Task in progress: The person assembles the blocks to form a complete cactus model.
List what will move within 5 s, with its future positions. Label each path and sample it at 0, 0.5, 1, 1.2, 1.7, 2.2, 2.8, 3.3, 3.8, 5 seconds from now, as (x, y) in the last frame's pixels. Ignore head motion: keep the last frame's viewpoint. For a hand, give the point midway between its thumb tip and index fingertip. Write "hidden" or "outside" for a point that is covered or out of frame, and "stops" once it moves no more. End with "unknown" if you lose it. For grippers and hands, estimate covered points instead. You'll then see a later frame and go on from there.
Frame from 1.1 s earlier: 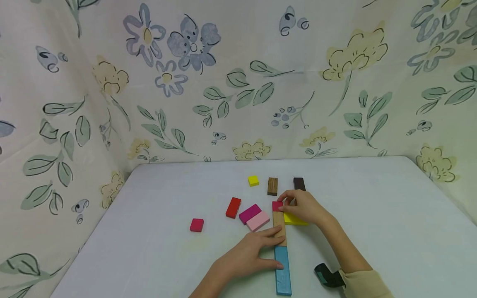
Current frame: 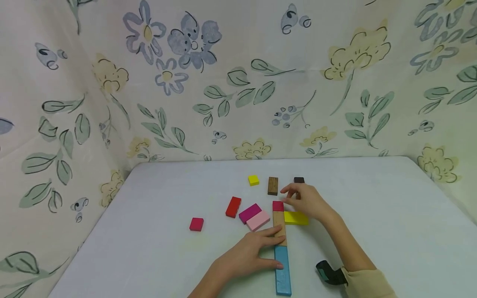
right hand: (282, 199) (277, 188) (272, 183) (270, 182) (271, 183) (269, 184) (270, 188) (271, 190) (271, 191) (277, 188)

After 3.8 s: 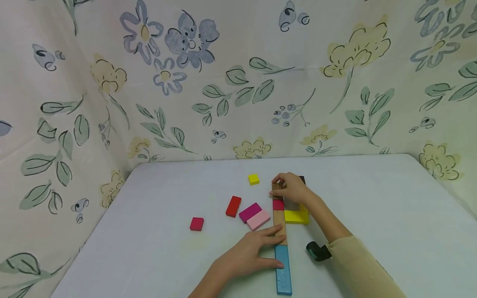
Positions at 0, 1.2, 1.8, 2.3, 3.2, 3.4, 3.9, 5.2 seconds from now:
left hand: (287, 252) (288, 253) (287, 253) (287, 253) (288, 252) (288, 249) (275, 224) (263, 226)
right hand: (271, 190) (277, 187) (291, 189) (296, 200) (296, 207) stops

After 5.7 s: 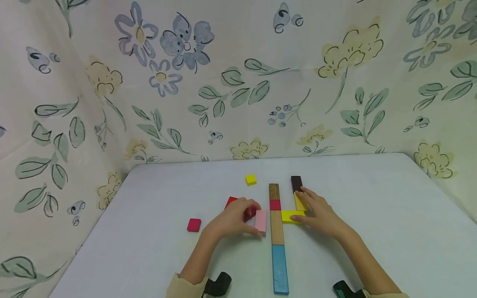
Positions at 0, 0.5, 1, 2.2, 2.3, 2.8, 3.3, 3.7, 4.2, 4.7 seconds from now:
light pink block: (261, 221) (260, 211) (263, 199) (270, 173) (270, 173) (272, 174) stops
left hand: (261, 224) (261, 213) (263, 200) (271, 173) (271, 173) (273, 174) (270, 172) (272, 173) (271, 173) (268, 169)

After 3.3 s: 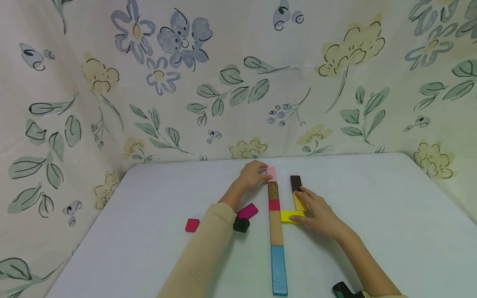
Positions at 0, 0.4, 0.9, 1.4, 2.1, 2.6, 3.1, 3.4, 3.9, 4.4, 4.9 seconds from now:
small yellow square block: hidden hidden hidden hidden (250, 178) (249, 177) (252, 172) (256, 167) (263, 161) (270, 162) (270, 164)
left hand: (269, 172) (271, 173) (271, 173) (268, 169) (249, 175) (249, 178) (252, 171) (256, 166) (263, 161) (270, 162) (270, 164)

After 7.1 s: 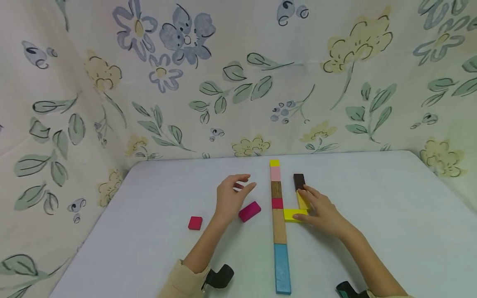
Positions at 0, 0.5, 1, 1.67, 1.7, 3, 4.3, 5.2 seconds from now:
magenta block: (250, 212) (251, 212) (250, 209) (253, 204) (253, 204) (258, 194) stops
red rectangular block: (235, 204) (235, 204) (234, 199) (233, 194) (233, 193) (236, 189) stops
left hand: (252, 180) (251, 200) (253, 209) (256, 204) (256, 204) (262, 193) (268, 194) (259, 187)

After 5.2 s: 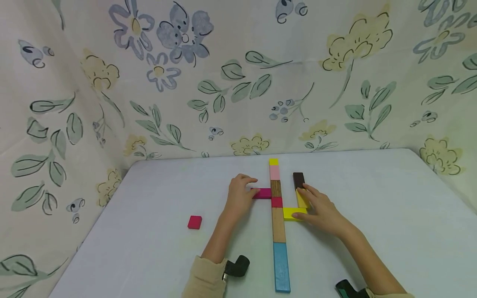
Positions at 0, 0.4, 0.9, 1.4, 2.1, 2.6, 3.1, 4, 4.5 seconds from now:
red rectangular block: (236, 189) (236, 189) (236, 188) (235, 186) (242, 180) (249, 180) stops
left hand: (258, 186) (238, 180) (233, 184) (233, 183) (240, 176) (248, 175) (250, 177) (251, 178) (240, 181)

